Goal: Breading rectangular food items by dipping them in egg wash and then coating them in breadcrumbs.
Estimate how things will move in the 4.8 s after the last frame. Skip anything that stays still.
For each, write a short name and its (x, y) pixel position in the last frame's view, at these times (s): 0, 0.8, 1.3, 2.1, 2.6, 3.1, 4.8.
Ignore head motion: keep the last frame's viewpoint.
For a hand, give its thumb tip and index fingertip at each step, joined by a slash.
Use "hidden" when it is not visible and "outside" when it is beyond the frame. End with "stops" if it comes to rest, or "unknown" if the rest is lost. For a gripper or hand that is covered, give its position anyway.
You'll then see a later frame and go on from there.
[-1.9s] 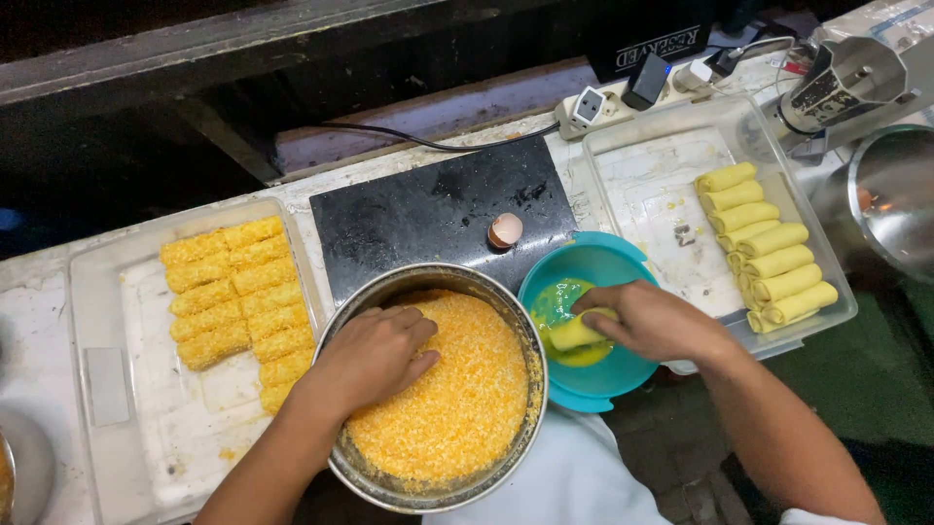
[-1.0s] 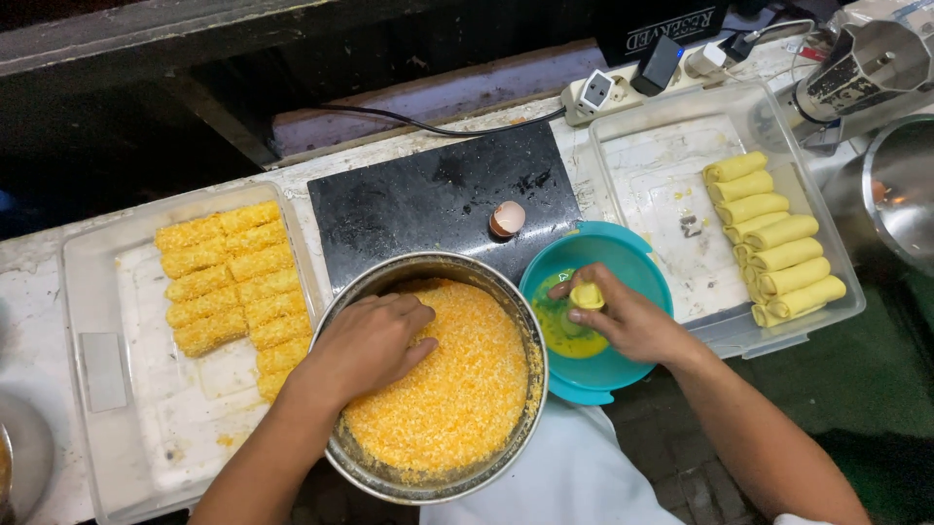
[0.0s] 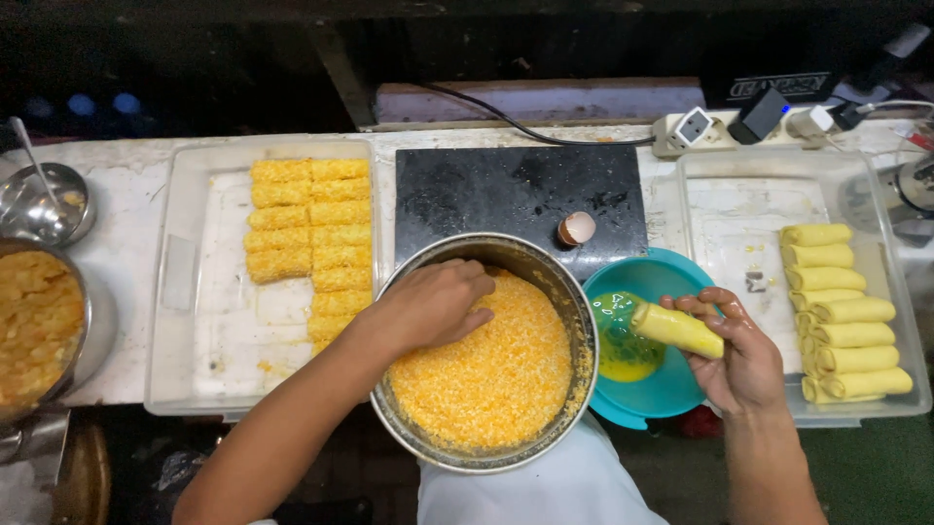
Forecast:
yellow rolled pastry: (677, 330) (700, 319) (653, 326) (500, 327) (500, 327) hidden (480, 330)
left hand: (488, 316)/(481, 300) (478, 285)/(467, 297) (452, 286)/(484, 281) (450, 403)/(451, 299) (458, 406)/(451, 304) (485, 385)/(545, 333) (481, 349)/(478, 319)
right hand: (712, 325)/(707, 300) (723, 307)/(722, 296) (680, 318)/(688, 306) (662, 346)/(658, 334) (645, 358)/(636, 341) (660, 374)/(652, 354) unknown

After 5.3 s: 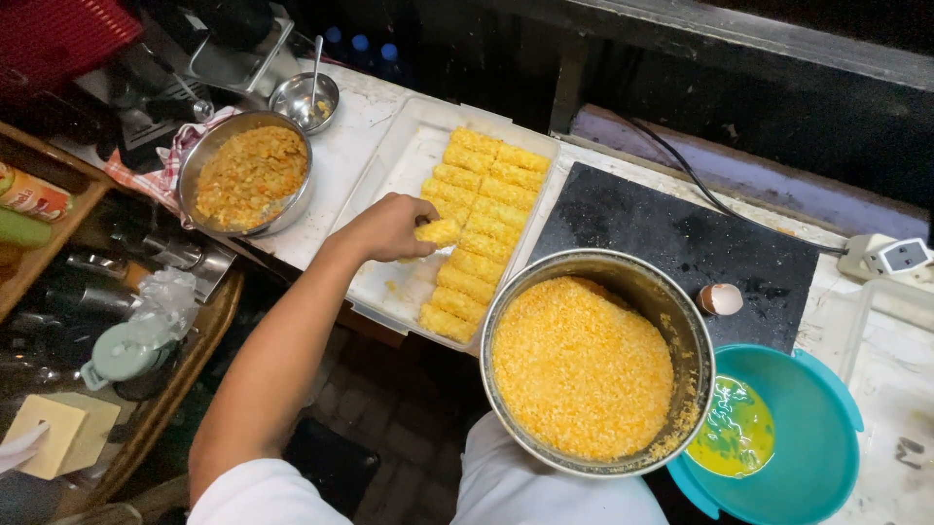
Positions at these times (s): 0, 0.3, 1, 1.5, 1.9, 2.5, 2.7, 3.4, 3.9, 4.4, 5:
yellow rolled pastry: hidden hidden (729, 392) (733, 377) (719, 412) (729, 401) (735, 426) (798, 450) (739, 411) (722, 417) (741, 416)
left hand: (428, 247)/(434, 221) (431, 243)/(453, 216) (511, 231)/(504, 187) (655, 377)/(660, 360) (661, 360)/(657, 348) (659, 355)/(657, 346) (656, 356)/(655, 347) (655, 358)/(652, 349) stops

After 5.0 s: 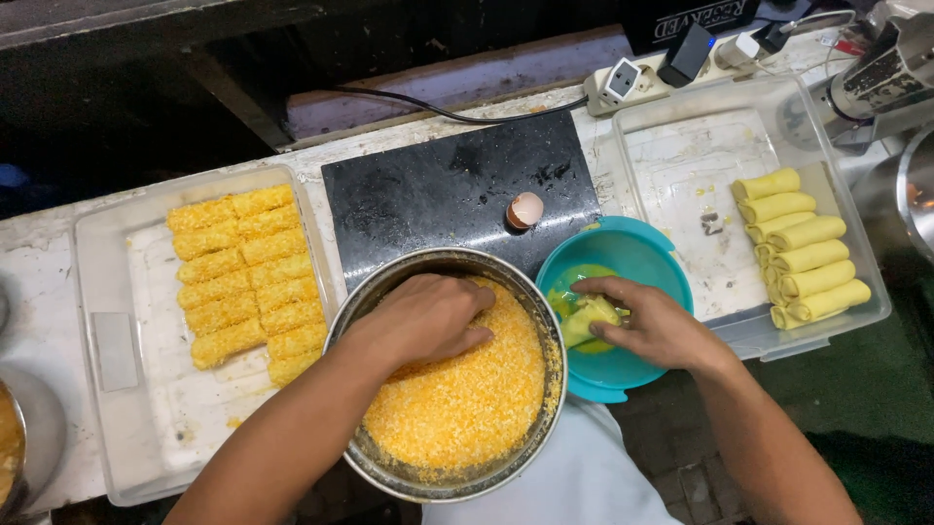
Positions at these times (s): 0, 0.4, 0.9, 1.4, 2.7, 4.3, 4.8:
yellow rolled pastry: (587, 321) (587, 337) (666, 301) (463, 408) (505, 355) (438, 403) (155, 431)
left hand: (484, 336)/(481, 316) (488, 332)/(483, 316) (481, 338)/(468, 318) (458, 296)/(472, 282) (503, 405)/(482, 334) (447, 381)/(451, 356) (195, 410)/(189, 378)
right hand: (594, 326)/(575, 292) (591, 345)/(574, 328) (695, 313)/(682, 283) (515, 414)/(498, 411) (706, 316)/(704, 310) unknown

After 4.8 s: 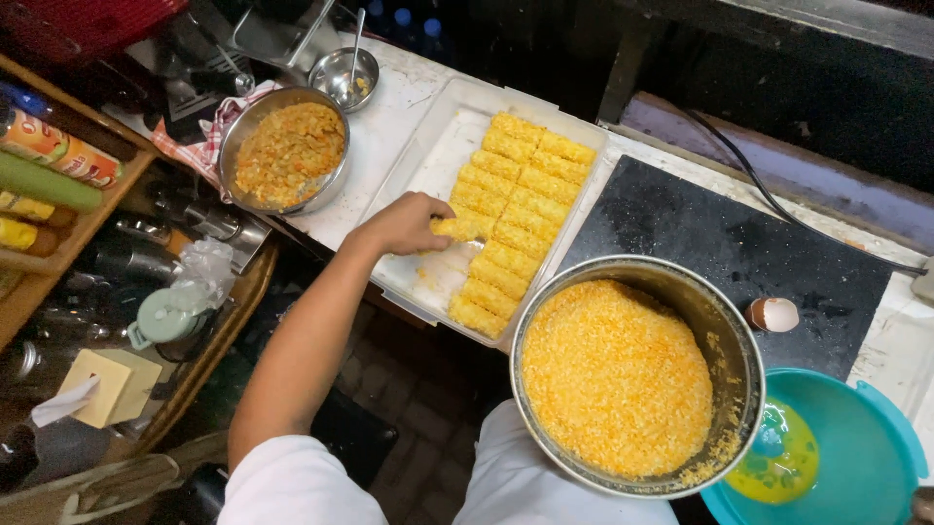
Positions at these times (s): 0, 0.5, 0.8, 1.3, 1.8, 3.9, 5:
yellow rolled pastry: (457, 229) (451, 248) (457, 237) stops
yellow rolled pastry: hidden (923, 509) (912, 509) (791, 416) (766, 420) (867, 463) (727, 417)
left hand: (448, 240)/(454, 219) (457, 271)/(423, 210) (469, 257)/(437, 212) (440, 250)/(418, 210) (680, 371)/(688, 345) (717, 304)/(699, 290) (695, 335)/(688, 331)

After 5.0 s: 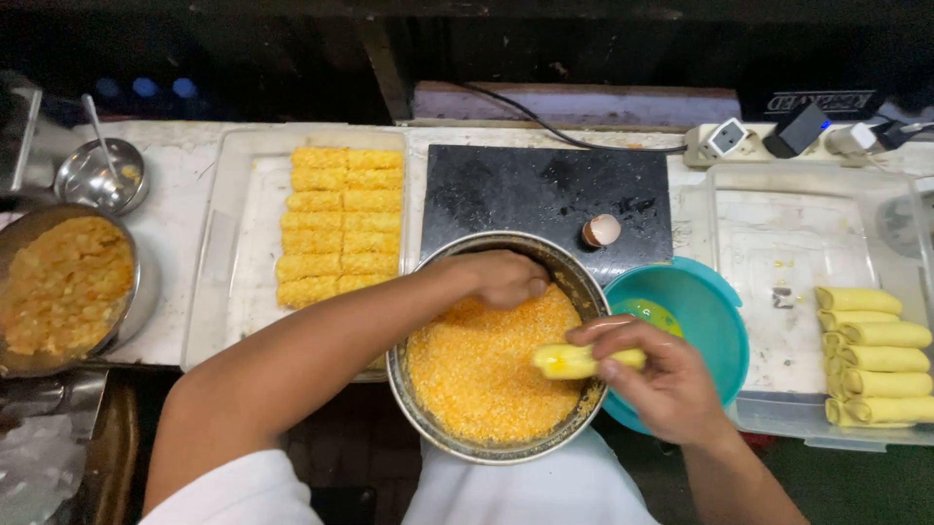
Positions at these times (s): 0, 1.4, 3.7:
yellow rolled pastry: (584, 360) (549, 332) (302, 325)
yellow rolled pastry: (858, 299) (859, 302) (834, 286)
left hand: (548, 288)/(547, 284) (553, 365)/(556, 305) (319, 322)/(271, 285)
right hand: (603, 362)/(595, 359) (891, 325)/(883, 289) (820, 262)/(822, 245)

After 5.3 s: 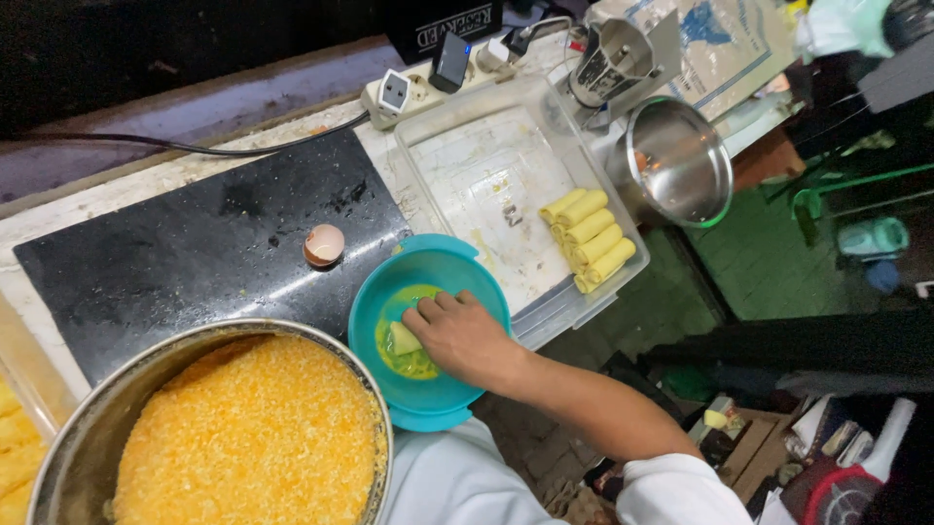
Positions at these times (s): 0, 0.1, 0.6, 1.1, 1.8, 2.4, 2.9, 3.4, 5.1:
yellow rolled pastry: (404, 337) (409, 337) (404, 333) (417, 364) (429, 350) (313, 455) (270, 486) hidden outside
right hand: (424, 327)/(421, 323) (429, 341)/(419, 326) (427, 342)/(412, 334) (412, 366)/(423, 357) (426, 367)/(405, 349) (313, 501)/(297, 497) (438, 363)/(432, 365) (478, 319)/(473, 314) unknown

